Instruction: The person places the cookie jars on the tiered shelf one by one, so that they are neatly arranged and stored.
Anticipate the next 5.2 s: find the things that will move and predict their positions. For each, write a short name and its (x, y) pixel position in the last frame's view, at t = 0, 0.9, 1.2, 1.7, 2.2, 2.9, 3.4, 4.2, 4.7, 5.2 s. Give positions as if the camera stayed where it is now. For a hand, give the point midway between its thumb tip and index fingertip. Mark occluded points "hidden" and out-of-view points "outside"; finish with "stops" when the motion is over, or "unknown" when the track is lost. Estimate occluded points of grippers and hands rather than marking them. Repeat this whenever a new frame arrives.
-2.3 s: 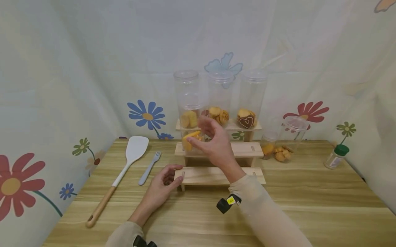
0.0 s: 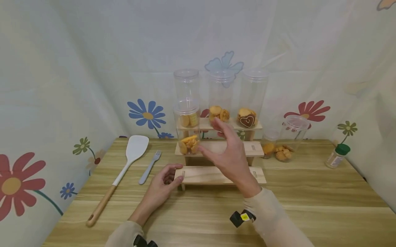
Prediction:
clear jar of small round cookies: (290, 139) (290, 139) (290, 139) (290, 139) (290, 139) (290, 139) (290, 138) (305, 122) (305, 108) (272, 113)
right hand: (202, 133) (278, 109) (296, 110) (299, 121) (290, 132) (284, 139) (283, 141) (297, 120) (292, 114) (262, 114)

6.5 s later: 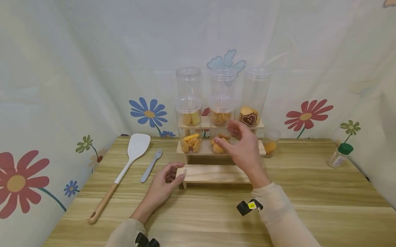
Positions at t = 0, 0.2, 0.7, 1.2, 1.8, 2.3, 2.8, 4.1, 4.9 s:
right hand: (217, 131) (216, 131) (216, 130) (216, 131) (238, 117) (279, 113) (277, 126) (264, 144) (265, 144)

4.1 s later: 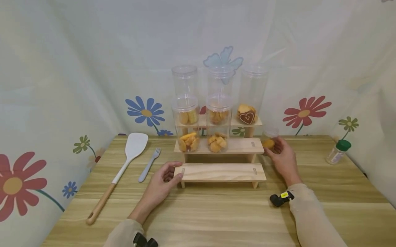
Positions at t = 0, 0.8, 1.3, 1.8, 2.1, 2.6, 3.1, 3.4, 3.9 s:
small clear jar with orange cookie: (269, 140) (269, 140) (273, 135) (281, 120) (277, 115) (262, 121) (254, 127) (251, 130) (250, 131)
right hand: (263, 142) (263, 142) (266, 136) (272, 124) (267, 120) (254, 126) (248, 131) (246, 133) (245, 136)

